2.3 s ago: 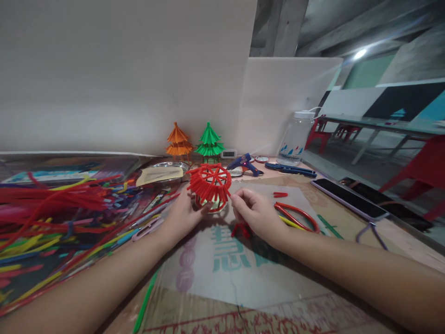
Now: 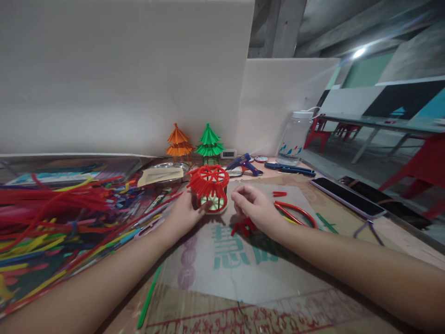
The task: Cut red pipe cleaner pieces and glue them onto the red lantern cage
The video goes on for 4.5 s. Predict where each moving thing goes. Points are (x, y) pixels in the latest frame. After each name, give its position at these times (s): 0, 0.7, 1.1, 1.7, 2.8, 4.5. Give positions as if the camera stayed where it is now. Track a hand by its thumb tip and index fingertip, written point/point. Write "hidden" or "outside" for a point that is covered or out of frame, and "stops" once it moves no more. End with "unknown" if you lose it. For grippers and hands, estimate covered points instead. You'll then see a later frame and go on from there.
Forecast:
blue hot glue gun: (243, 162) (243, 162) (243, 162) (243, 162) (246, 160) (264, 208)
left hand: (215, 200)/(212, 187) (204, 201)/(206, 194) (214, 205)/(212, 190) (215, 206)/(213, 189) (211, 206)/(211, 192) unknown
right hand: (230, 194)/(234, 201) (240, 188)/(239, 185) (238, 192)/(237, 190) (247, 180)/(248, 179) (247, 170)/(249, 165) (252, 218)/(254, 209)

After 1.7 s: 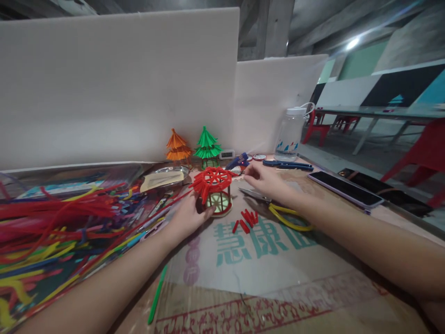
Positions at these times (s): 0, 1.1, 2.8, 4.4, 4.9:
blue hot glue gun: (241, 161) (244, 160) (261, 205) stops
right hand: (245, 179)/(246, 177) (245, 169)/(247, 164) (251, 215)/(252, 206) stops

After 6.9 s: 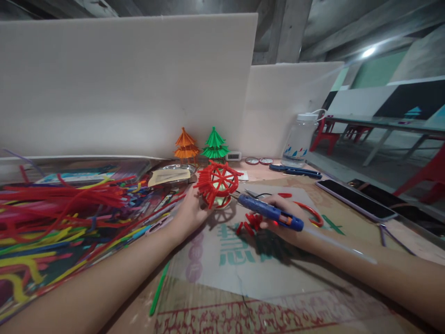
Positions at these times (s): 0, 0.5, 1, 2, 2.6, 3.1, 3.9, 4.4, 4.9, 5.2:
blue hot glue gun: (270, 212) (270, 209) (269, 209) (267, 209) (269, 210) (269, 210) (266, 209) (273, 170) (247, 166) (247, 166)
right hand: (258, 224)/(260, 213) (259, 220)/(258, 206) (258, 219)/(257, 208) (256, 219)/(255, 209) (258, 220)/(259, 209) (259, 219)/(259, 209) (257, 219)/(255, 210) (266, 176)/(264, 185) (242, 173)/(248, 174) (251, 176)/(253, 170)

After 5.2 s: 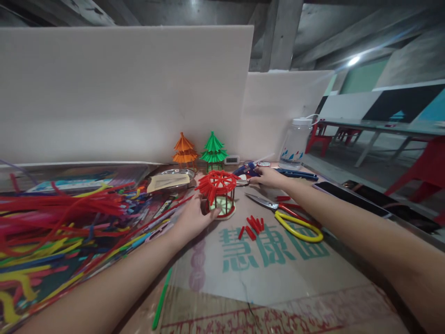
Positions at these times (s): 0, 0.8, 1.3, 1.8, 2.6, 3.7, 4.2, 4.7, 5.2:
short red pipe cleaner piece: hidden hidden (248, 212) (251, 188) (245, 200) (243, 203) hidden hidden hidden
left hand: (220, 208)/(218, 193) (219, 206)/(216, 195) (216, 205)/(215, 195) (216, 205)/(215, 197) (215, 211)/(221, 196) (214, 212)/(221, 199) (214, 209)/(215, 197) (216, 206)/(214, 205) (220, 208)/(219, 197)
right hand: (250, 180)/(252, 174) (255, 233)/(252, 233) (253, 227)/(254, 230) (253, 190)/(253, 189) (248, 204)/(248, 218) (240, 205)/(243, 219) (249, 192)/(245, 203) (245, 197)/(243, 207) (246, 197)/(244, 210)

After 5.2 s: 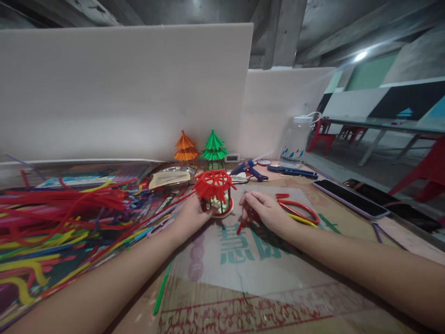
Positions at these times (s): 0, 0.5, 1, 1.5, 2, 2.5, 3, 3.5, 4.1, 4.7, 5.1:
red pipe cleaner lantern cage: (215, 192) (215, 190) (217, 189) (221, 190) (220, 189) (219, 189) (230, 197) (225, 193) (220, 193) (222, 192) (213, 187)
blue hot glue gun: (247, 169) (247, 169) (247, 169) (247, 169) (247, 169) (247, 169) (247, 169) (247, 169) (247, 167) (251, 166) (272, 178)
left hand: (219, 204)/(218, 193) (215, 202)/(215, 190) (218, 204)/(215, 191) (208, 211)/(213, 194) (214, 206)/(214, 192) (211, 205)/(212, 191) (209, 211)/(218, 199) (212, 208)/(217, 194) (216, 205)/(219, 192) (219, 205)/(217, 190) (212, 199)/(210, 185)
right hand: (243, 193)/(241, 206) (242, 194)/(243, 206) (236, 206)/(241, 211) (240, 203)/(242, 215) (240, 203)/(241, 211) (254, 177)/(256, 185) (249, 195)/(244, 196) (256, 187)/(250, 192) (252, 179)/(256, 166) (250, 173)/(254, 175) (261, 184)/(257, 185)

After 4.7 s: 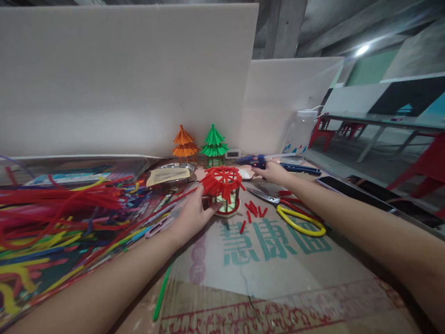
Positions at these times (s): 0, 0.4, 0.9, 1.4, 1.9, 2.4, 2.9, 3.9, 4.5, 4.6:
red pipe cleaner lantern cage: (223, 189) (214, 184) stops
blue hot glue gun: (253, 162) (277, 175) (270, 198) (270, 198) (269, 198) (267, 198) (266, 198) (271, 168) (247, 162) (246, 163)
left hand: (221, 203)/(218, 188) (213, 197)/(211, 182) (212, 195)/(210, 184) (213, 195)/(210, 184) (212, 196)/(210, 185) (213, 195)/(210, 185) (214, 195)/(210, 184) (212, 194)/(213, 185) (220, 200)/(218, 189) (218, 200)/(217, 189)
right hand: (252, 170)/(256, 172) (266, 181)/(261, 182) (261, 206)/(265, 205) (261, 206)/(260, 197) (260, 206)/(258, 197) (260, 206)/(258, 198) (260, 207)/(258, 198) (265, 173)/(262, 184) (248, 171)/(250, 169) (252, 172)/(254, 167)

